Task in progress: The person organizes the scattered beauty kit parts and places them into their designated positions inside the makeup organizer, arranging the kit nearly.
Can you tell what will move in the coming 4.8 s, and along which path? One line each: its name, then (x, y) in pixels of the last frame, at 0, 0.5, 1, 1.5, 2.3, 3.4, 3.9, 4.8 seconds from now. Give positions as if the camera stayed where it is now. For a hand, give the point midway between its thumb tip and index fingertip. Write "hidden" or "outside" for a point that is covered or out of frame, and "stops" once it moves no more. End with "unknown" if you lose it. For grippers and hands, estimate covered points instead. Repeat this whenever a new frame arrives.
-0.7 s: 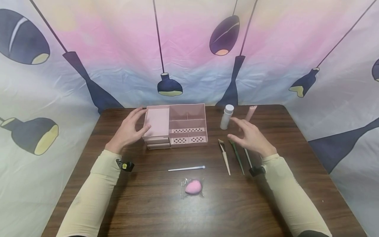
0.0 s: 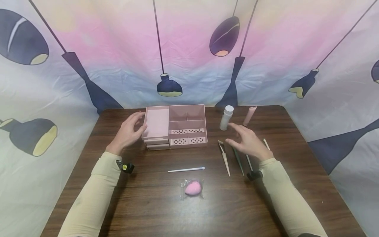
right hand: (223, 133) (222, 134) (220, 137) (219, 142) (218, 146) stops

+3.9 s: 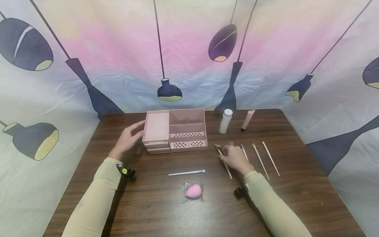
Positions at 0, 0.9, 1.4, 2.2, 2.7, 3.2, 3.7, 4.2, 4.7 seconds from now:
cream-handled makeup brush with dark ferrule: (224, 161) (224, 159) (224, 156) (217, 148) (213, 145) (206, 141) (201, 138) (198, 137) (195, 137)
right hand: (217, 154) (217, 151) (216, 148) (210, 140) (205, 136) (199, 133) (193, 130) (189, 130) (187, 129)

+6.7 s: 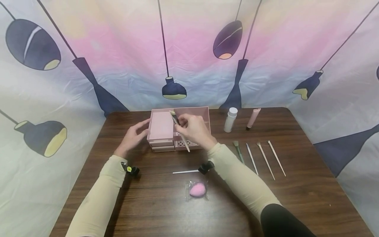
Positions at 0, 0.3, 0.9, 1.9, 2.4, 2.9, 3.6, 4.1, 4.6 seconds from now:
cream-handled makeup brush with dark ferrule: (181, 131) (177, 131) (168, 130) (161, 123) (160, 121) (158, 122) (157, 123) stops
right hand: (171, 124) (167, 123) (158, 121) (152, 114) (152, 113) (150, 113) (151, 115) stops

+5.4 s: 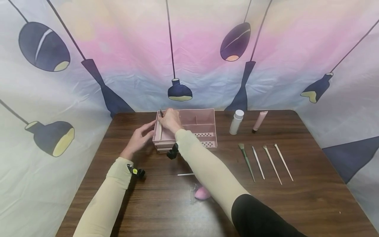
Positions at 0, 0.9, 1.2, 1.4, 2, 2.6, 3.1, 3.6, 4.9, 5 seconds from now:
right hand: (156, 120) (155, 119) (156, 115) (157, 114) (162, 109) (178, 105) (191, 105) (207, 107) (236, 121) (237, 123)

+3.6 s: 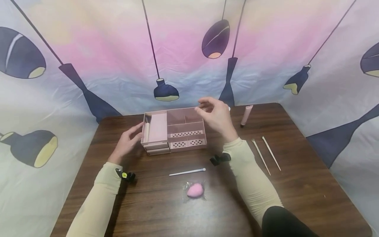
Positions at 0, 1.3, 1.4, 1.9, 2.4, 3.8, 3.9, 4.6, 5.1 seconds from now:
right hand: (192, 105) (222, 118) (223, 120) (227, 125) (228, 131) (228, 141) (228, 141) (228, 145) (228, 146)

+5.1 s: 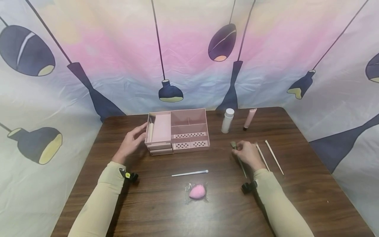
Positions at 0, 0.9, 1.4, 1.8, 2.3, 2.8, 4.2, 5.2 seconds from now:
green makeup brush: (240, 159) (239, 158) (238, 158) (237, 156) (236, 153) (233, 150) (224, 142) (218, 139)
right hand: (230, 149) (232, 148) (231, 147) (229, 145) (228, 142) (225, 137) (216, 131) (210, 127)

